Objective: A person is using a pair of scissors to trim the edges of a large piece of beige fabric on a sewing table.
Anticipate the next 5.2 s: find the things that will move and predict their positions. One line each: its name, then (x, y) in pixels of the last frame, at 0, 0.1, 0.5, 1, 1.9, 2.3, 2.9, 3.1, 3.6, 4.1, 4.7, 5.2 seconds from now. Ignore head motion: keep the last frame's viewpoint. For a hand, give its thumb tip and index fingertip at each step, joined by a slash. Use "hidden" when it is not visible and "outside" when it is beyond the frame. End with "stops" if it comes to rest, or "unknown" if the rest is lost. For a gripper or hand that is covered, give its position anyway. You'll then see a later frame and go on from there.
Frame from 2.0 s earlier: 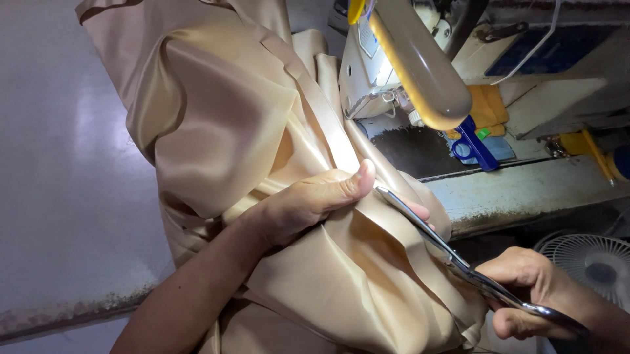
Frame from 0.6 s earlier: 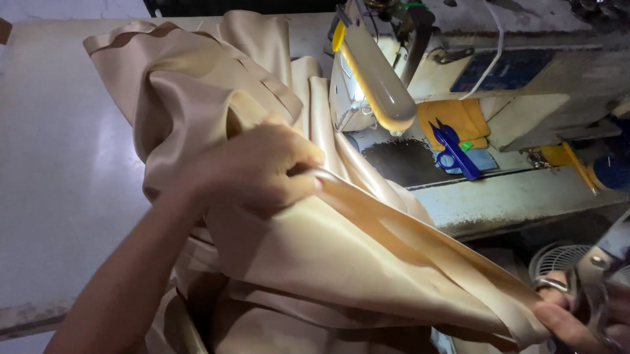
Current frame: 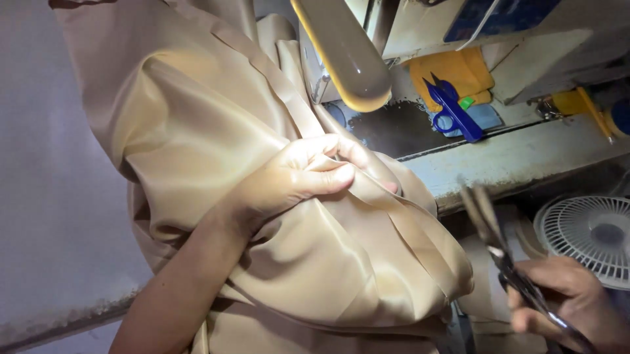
beige satin fabric: (261, 162) (258, 159) (249, 165) (251, 163) (239, 172) (240, 173) (239, 176) (244, 187) (253, 192) (249, 184) (267, 220) (263, 240)
large metal scissors: (502, 260) (496, 273) (478, 266) (451, 250) (439, 255) (444, 252) (491, 213) (493, 227) (491, 240) (503, 240) (576, 235) (498, 222)
left hand: (356, 175)/(365, 174) (355, 170)/(384, 176) (348, 160)/(384, 186) (349, 158)/(372, 194) (341, 160)/(392, 212) (341, 165)/(395, 209) (408, 210)/(340, 219) (422, 214)/(368, 211) (439, 230)/(384, 216) (438, 222)/(387, 206) (351, 193)/(324, 171) (289, 224)/(281, 220)
right hand: (507, 328)/(515, 313) (514, 340)/(523, 325) (503, 328)/(520, 326) (490, 303)/(501, 296) (474, 314)/(498, 296) (469, 320)/(511, 292) (499, 299)/(472, 253) (486, 298)/(480, 304) (467, 291)/(476, 289) (472, 297)/(468, 304) (504, 297)/(505, 274) (442, 266)/(448, 260)

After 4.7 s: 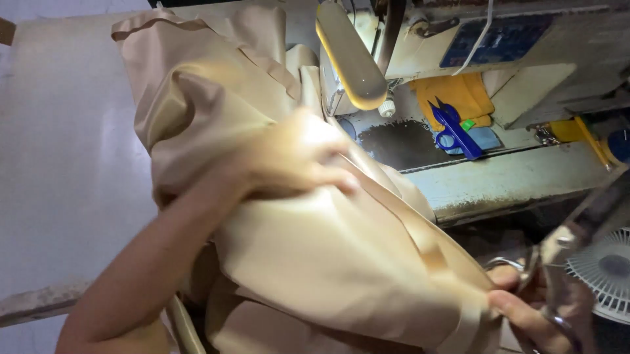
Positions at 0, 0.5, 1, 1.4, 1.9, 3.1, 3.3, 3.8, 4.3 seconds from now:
beige satin fabric: (281, 211) (276, 228) (273, 161) (287, 156) (284, 143) (278, 158) (280, 152) (276, 161) (269, 155)
large metal scissors: (561, 244) (492, 231) (469, 249) (493, 281) (471, 300) (462, 272) (463, 281) (451, 267) (450, 269)
left hand: (356, 188)/(333, 169) (301, 208)/(295, 204) (370, 171)/(338, 173) (356, 195)/(367, 181) (346, 161)/(387, 176) (333, 177)/(357, 201) (339, 168)/(384, 199) (342, 185)/(361, 214) (342, 169)/(388, 197)
right hand: (495, 301)/(497, 279) (439, 271)/(444, 265) (434, 283)/(439, 276) (512, 340)/(503, 343) (488, 350)/outside (506, 313)/(515, 322) (486, 330)/(510, 327) (496, 303)/(510, 319) (482, 310)/(501, 319)

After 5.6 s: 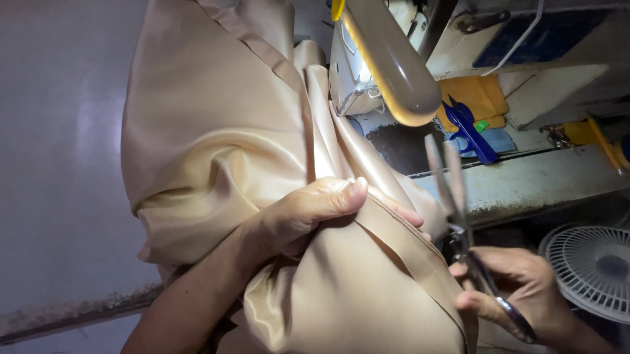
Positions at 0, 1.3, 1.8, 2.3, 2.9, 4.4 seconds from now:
beige satin fabric: (276, 177) (299, 154) (299, 154) (298, 156) (299, 155) (287, 169)
large metal scissors: (461, 236) (541, 314) (546, 316) (540, 318) (518, 293) (472, 270)
left hand: (370, 188)/(413, 223) (368, 186)/(403, 188) (367, 184)/(405, 188) (366, 185)/(402, 190) (357, 178)/(401, 187) (356, 184)/(322, 232)
right hand: (457, 303)/(452, 275) outside outside (574, 348)/outside (589, 353)/outside (528, 331)/(544, 330)

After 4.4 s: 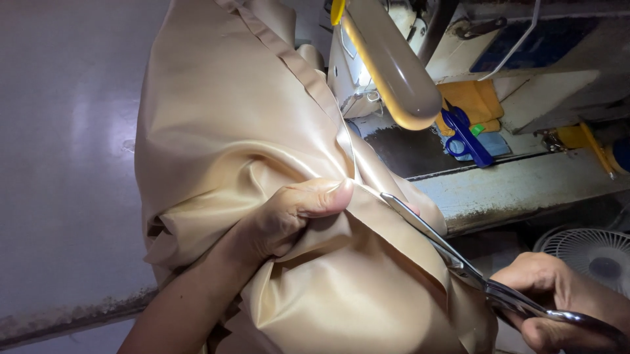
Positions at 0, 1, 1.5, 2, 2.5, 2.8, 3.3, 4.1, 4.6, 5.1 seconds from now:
beige satin fabric: (285, 172) (287, 181) (292, 183) (301, 227) (295, 177) (297, 173) (288, 173) (290, 175) (292, 179) (291, 182)
large metal scissors: (469, 271) (458, 275) (476, 224) (596, 277) (535, 274) (516, 297) (493, 279) (484, 271) (466, 265) (471, 273)
left hand: (354, 186)/(321, 235) (360, 210)/(419, 229) (372, 210)/(407, 223) (320, 197)/(305, 215) (381, 191)/(377, 180) (380, 182)/(419, 189) (373, 183)/(415, 195) (372, 182)/(401, 210) (372, 196)/(397, 228) (378, 194)/(423, 214)
right hand: (525, 332)/(540, 330) (512, 334)/(529, 323) (479, 297)/(472, 270) (534, 317)/(537, 319) (532, 336)/(532, 330) outside (554, 340)/(556, 343) (533, 331)/(544, 325) (519, 330)/(530, 330) (512, 341)/(534, 332)

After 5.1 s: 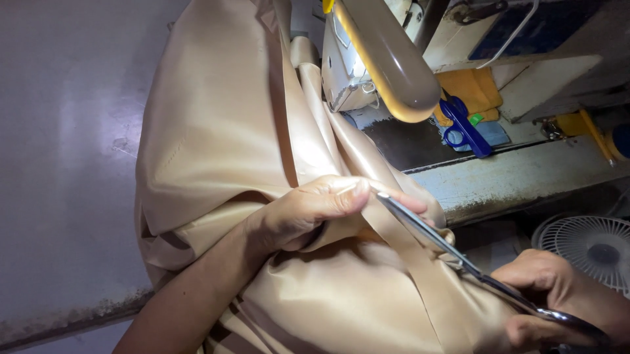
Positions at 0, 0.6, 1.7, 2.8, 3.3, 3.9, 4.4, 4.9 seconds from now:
beige satin fabric: (281, 179) (306, 207) (323, 214) (275, 157) (271, 162) (267, 165) stops
large metal scissors: (467, 265) (552, 239) (520, 269) (482, 247) (465, 248) (469, 250) (455, 247) (439, 245)
left hand: (370, 189)/(416, 208) (336, 228)/(286, 204) (346, 173)/(383, 171) (330, 157)/(369, 191) (331, 165)/(337, 225) (337, 167)/(345, 216) (331, 158)/(368, 207) (324, 157)/(392, 206)
right hand: (508, 334)/(531, 323) (532, 296)/(543, 310) (569, 335)/(565, 332) (541, 306)/(549, 289) (521, 311)/(532, 296) (524, 305)/(527, 305) (503, 310)/(517, 303) (491, 306)/(512, 302)

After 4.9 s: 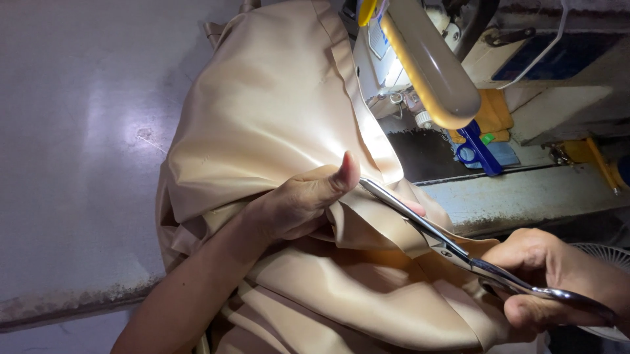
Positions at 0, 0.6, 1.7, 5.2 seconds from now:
beige satin fabric: (295, 167) (297, 169) (317, 196) (241, 195)
large metal scissors: (455, 254) (514, 239) (497, 233) (503, 226)
left hand: (355, 159)/(413, 211) (357, 155)/(401, 213) (262, 340)/(239, 307) unknown
right hand: (508, 313)/(523, 314) (513, 303)/(534, 293) (463, 271)/(469, 272) (459, 256)/(473, 249)

